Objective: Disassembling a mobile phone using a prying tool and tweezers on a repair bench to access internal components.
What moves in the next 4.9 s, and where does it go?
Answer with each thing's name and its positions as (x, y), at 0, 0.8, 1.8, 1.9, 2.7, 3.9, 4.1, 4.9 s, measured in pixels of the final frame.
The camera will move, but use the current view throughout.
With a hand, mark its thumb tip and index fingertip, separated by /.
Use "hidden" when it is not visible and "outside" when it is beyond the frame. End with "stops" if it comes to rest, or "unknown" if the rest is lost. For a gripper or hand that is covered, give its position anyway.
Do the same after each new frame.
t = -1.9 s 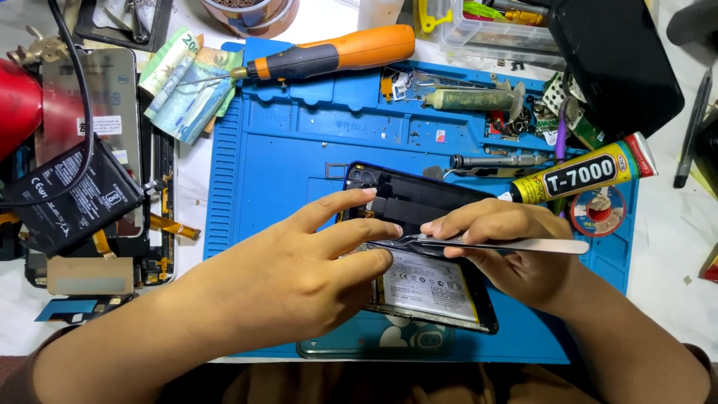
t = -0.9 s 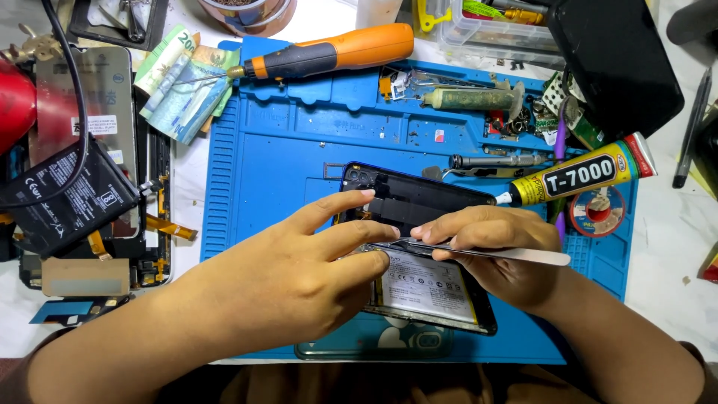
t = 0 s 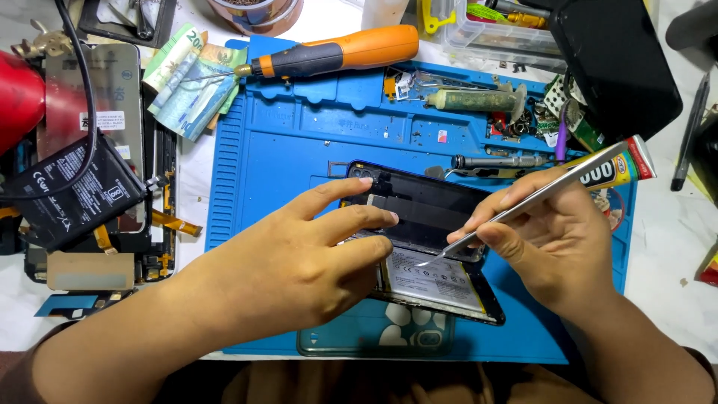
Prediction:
metal curved tweezers: (530, 203) (533, 199) (457, 181) (447, 185) (418, 188) (476, 222) (479, 225) (480, 239)
left hand: (380, 270)/(369, 267) (387, 277)/(371, 293) (389, 266)/(380, 285) (389, 267)/(383, 285) (399, 279)/(400, 287) (404, 276)/(369, 296) (406, 278)/(365, 297) (401, 278)/(374, 294)
right hand: (486, 232)/(504, 208) (487, 248)/(502, 189) (439, 238)/(435, 175) (435, 239)/(432, 180) (421, 244)/(417, 184) (440, 268)/(469, 240) (442, 266)/(468, 241) (442, 268)/(453, 249)

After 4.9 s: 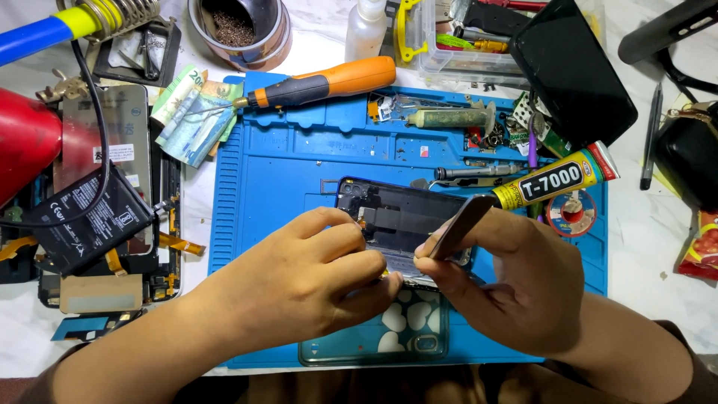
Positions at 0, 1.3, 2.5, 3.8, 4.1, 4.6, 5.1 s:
metal curved tweezers: (457, 232) (470, 236) (519, 331) (504, 338) stops
left hand: (391, 272)/(368, 288) (391, 272)/(375, 285) (387, 270)/(374, 277) stops
right hand: (427, 260)/(434, 243) (433, 263)/(436, 247) (485, 336)/(519, 306) (483, 332)/(460, 295) (490, 333)/(463, 293) (486, 353)/(458, 321) (491, 354)/(459, 326)

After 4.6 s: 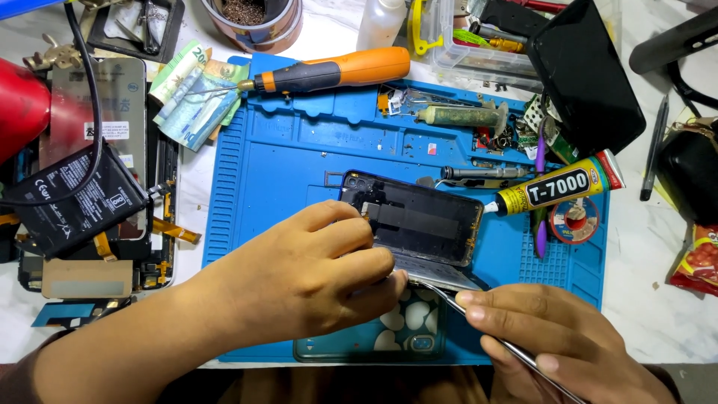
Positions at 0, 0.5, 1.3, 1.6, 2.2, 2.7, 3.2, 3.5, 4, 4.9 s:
metal curved tweezers: (510, 348) (513, 350) (476, 264) (472, 273) (471, 274) (475, 277) (474, 282) (479, 275) (543, 204) (499, 213)
opened phone with dark back cover: (411, 233) (410, 235) (415, 248) (414, 248) (414, 250) (415, 249) (415, 250) (415, 251) (417, 246) (410, 249)
left hand: (403, 274)/(385, 280) (399, 275)/(386, 281) (398, 303)/(356, 311) (399, 304)/(359, 309) (397, 302)/(354, 309) (398, 300)/(358, 306) (399, 301)/(359, 308) (401, 301)/(357, 308) (402, 289)/(367, 298) (406, 287)/(389, 300)
right hand: (490, 361)/(466, 328) (495, 362)/(466, 333) (441, 264)/(466, 253) (435, 268)/(462, 259) (433, 267)/(459, 261) (442, 266)/(468, 268) (431, 270)/(462, 271) (445, 270)/(469, 267) (527, 214)/(541, 189) (472, 232)/(492, 194)

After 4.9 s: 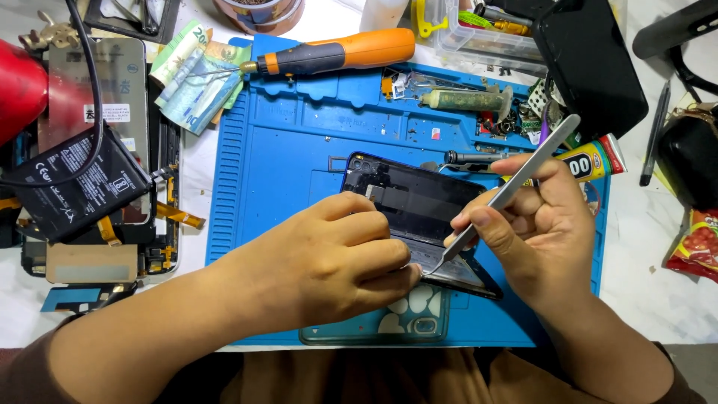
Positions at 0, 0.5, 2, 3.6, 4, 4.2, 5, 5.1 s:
metal curved tweezers: (505, 193) (504, 195) (475, 263) (503, 261) stops
opened phone with dark back cover: (417, 228) (420, 229) (428, 229) (407, 230) (407, 227) stops
left hand: (414, 266)/(396, 278) (417, 268)/(391, 277) (401, 251)/(418, 262) outside outside outside outside outside
right hand: (478, 212)/(498, 175) (479, 216)/(496, 175) (437, 282)/(479, 272) (448, 278)/(480, 271) stops

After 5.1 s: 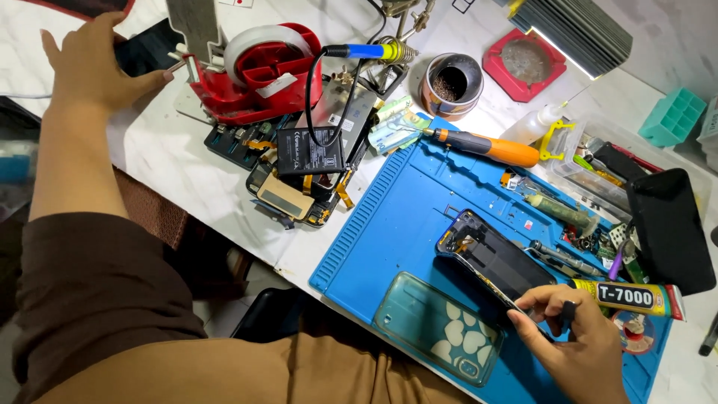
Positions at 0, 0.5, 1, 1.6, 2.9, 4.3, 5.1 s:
black smartphone with gold rim: (148, 49) (142, 67) (146, 67) (146, 67) (146, 67) (157, 58) (154, 54)
white charging cable: (25, 95) (25, 95) (80, 112) (102, 109) (117, 106) (145, 98) hidden
left hand: (169, 75)/(121, 18) (150, 106)/(99, 61) (80, 128)/(77, 108) (95, 124)/(102, 111) (114, 119)/(111, 112) (144, 108)/(149, 70) (169, 68)/(129, 37)

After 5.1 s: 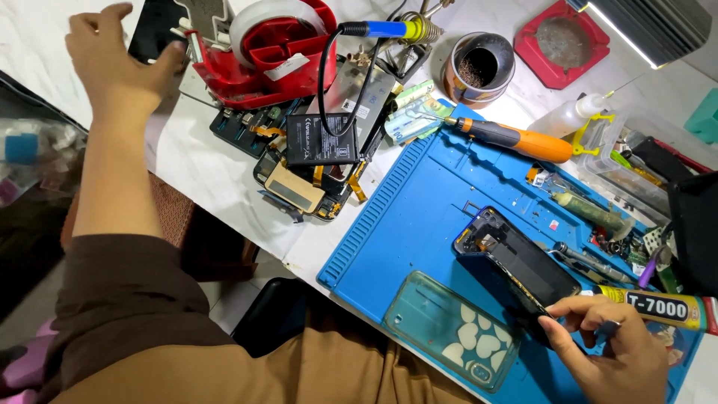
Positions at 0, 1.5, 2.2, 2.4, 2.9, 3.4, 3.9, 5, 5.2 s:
black smartphone with gold rim: (159, 29) (149, 124) (277, 232) (331, 248) (373, 258) (381, 258) stops
white charging cable: hidden (153, 210) (171, 213) (167, 224) (180, 205) (202, 197) stops
left hand: (175, 45)/(132, 10) (132, 161)/(112, 147) (269, 288)/(278, 224) (318, 302)/(326, 235) (341, 297)/(355, 233) (349, 289)/(363, 266) (346, 253)/(367, 230) (323, 246)/(343, 271) (322, 247)/(349, 272)

